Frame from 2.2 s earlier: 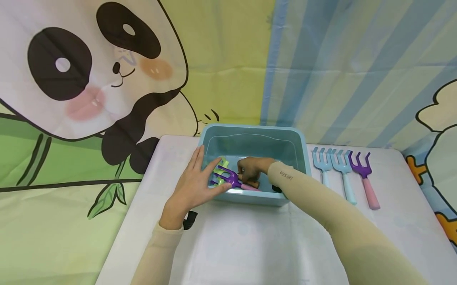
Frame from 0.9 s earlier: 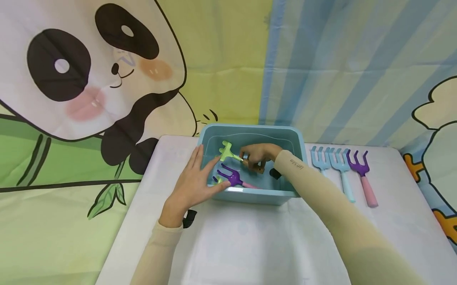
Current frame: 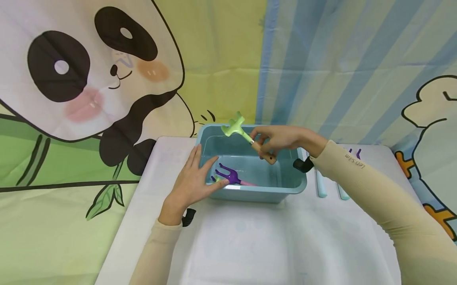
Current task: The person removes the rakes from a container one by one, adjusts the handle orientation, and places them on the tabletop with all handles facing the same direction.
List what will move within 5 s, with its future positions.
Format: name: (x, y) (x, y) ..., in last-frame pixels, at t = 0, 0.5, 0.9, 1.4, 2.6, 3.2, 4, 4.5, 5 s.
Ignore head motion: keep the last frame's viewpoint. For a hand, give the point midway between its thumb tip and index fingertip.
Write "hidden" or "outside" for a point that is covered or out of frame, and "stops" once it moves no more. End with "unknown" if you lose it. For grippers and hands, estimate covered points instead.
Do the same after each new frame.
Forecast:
green rake with wooden handle: (250, 140) (284, 139) (315, 153) (332, 189) (332, 222) (326, 223) stops
right hand: (254, 146) (285, 148) (314, 163) (331, 197) (332, 229) (337, 215) (281, 138) (240, 146) (240, 168)

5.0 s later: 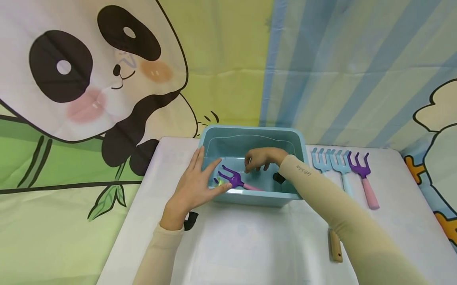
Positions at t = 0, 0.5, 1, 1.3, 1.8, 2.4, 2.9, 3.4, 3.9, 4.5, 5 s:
purple rake with pink handle: (243, 185) (243, 185) (244, 186) (245, 182) (246, 180) (252, 168) (258, 156) (272, 148) (311, 158) (347, 192) (366, 223)
right hand: (243, 171) (246, 188) (247, 191) (246, 185) (247, 182) (253, 170) (258, 158) (273, 152) (311, 163) (348, 198) (366, 230)

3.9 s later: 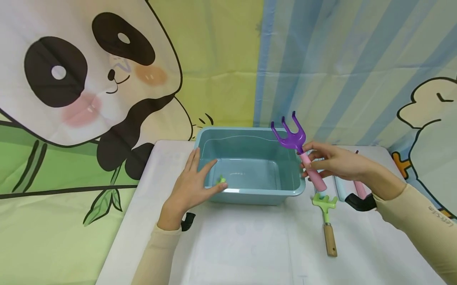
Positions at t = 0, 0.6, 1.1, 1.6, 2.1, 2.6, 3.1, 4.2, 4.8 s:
purple rake with pink handle: (302, 155) (338, 186) (356, 216) (360, 233) (357, 232) (357, 235) (353, 235) stops
right hand: (303, 160) (339, 193) (357, 224) (360, 240) (357, 240) (356, 243) (356, 236) (261, 151) (234, 173)

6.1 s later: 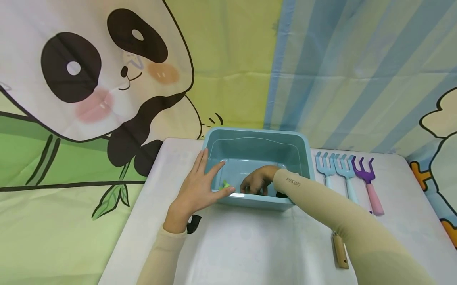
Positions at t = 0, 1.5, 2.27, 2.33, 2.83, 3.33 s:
green rake with wooden handle: (236, 189) (277, 157) (341, 177) (350, 182) (393, 223) (400, 245)
right hand: (246, 201) (283, 165) (345, 187) (354, 192) (392, 234) (399, 257)

